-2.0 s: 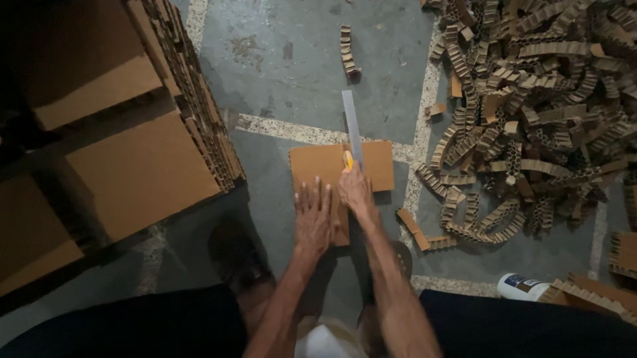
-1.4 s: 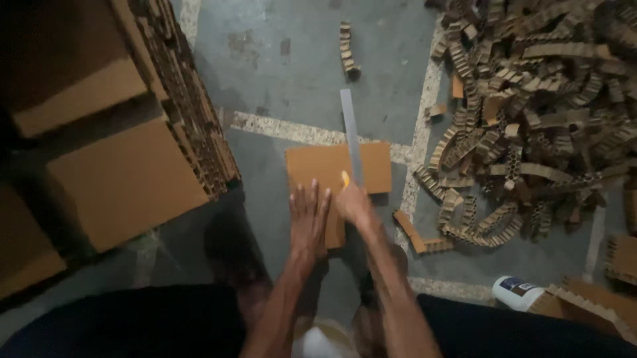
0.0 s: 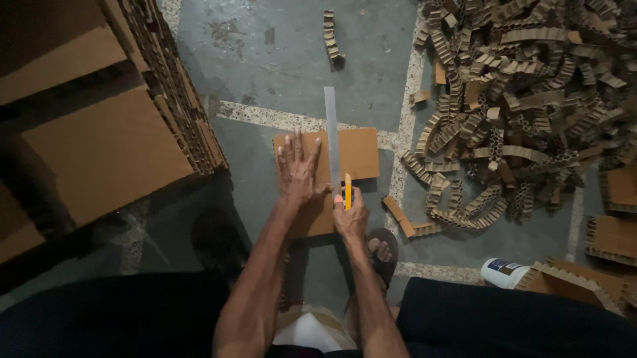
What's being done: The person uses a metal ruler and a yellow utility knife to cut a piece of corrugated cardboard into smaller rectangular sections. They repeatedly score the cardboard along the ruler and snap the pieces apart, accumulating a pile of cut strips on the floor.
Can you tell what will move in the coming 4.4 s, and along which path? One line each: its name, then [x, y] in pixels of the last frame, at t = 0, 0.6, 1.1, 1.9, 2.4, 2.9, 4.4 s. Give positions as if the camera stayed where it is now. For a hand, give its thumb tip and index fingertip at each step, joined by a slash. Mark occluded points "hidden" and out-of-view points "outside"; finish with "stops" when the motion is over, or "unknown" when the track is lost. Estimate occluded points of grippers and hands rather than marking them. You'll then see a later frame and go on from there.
left hand: [331, 188]/[317, 137] [329, 189]/[317, 138] [332, 190]/[316, 138] [330, 189]/[316, 137] [334, 191]/[330, 143] stops

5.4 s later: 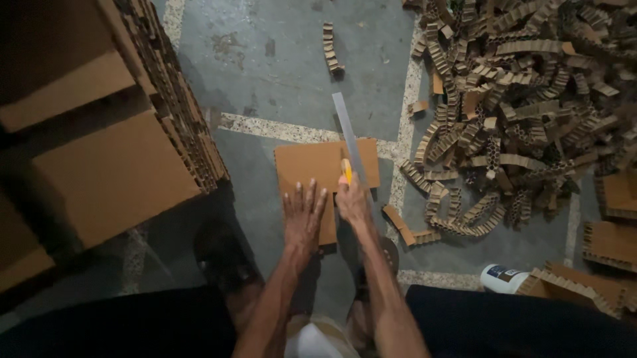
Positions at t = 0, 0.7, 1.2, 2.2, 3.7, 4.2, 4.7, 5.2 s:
yellow utility knife: [347, 172] [344, 157] [346, 193] [335, 160] [364, 195] [368, 201] [374, 209] [382, 220]
L-shaped honeycomb cardboard piece: [321, 179] [320, 177] [319, 177] [320, 175] [321, 175] [339, 189] [323, 214] [332, 224]
left hand: [317, 243]/[324, 186] [327, 252]/[322, 187] [328, 249]/[321, 187] [330, 251]/[321, 190] [328, 242]/[322, 190] [336, 190]/[284, 147] [313, 196]/[317, 194] [321, 219]/[302, 203]
right hand: [344, 179]/[349, 179] [342, 170]/[346, 173] [347, 199]/[351, 202] [331, 171]/[336, 170] [340, 207]/[346, 206] [369, 217]/[370, 202] [380, 226]/[365, 213] [402, 194]/[390, 176]

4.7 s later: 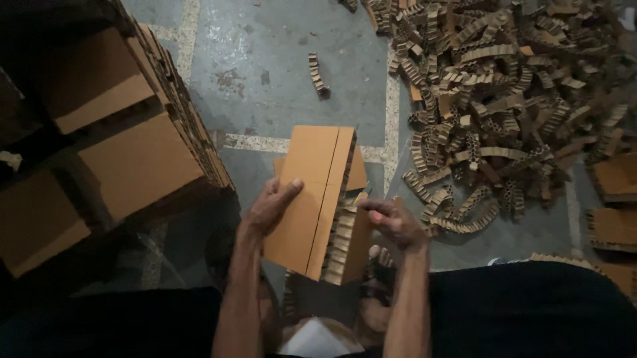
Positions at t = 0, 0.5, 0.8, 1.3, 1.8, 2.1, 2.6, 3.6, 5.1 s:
L-shaped honeycomb cardboard piece: [317, 204] [320, 204] [317, 207] [322, 212] [342, 200] [332, 219] [333, 225] [333, 226] [343, 220]
left hand: [302, 181]/[309, 185] [309, 197]/[294, 189] [313, 203]/[300, 188] [318, 204]/[314, 189] [315, 207]/[265, 167] [327, 238]/[319, 220] [338, 245]/[332, 223] [328, 255]/[326, 229] [335, 196]/[313, 152]
right hand: [370, 213]/[357, 205] [377, 173]/[368, 163] [358, 173]/[337, 175] [373, 179]/[337, 186] [348, 192]/[347, 174] [338, 219]/[334, 187] [322, 194]/[342, 198] [347, 187]/[369, 192] [349, 214]/[351, 179]

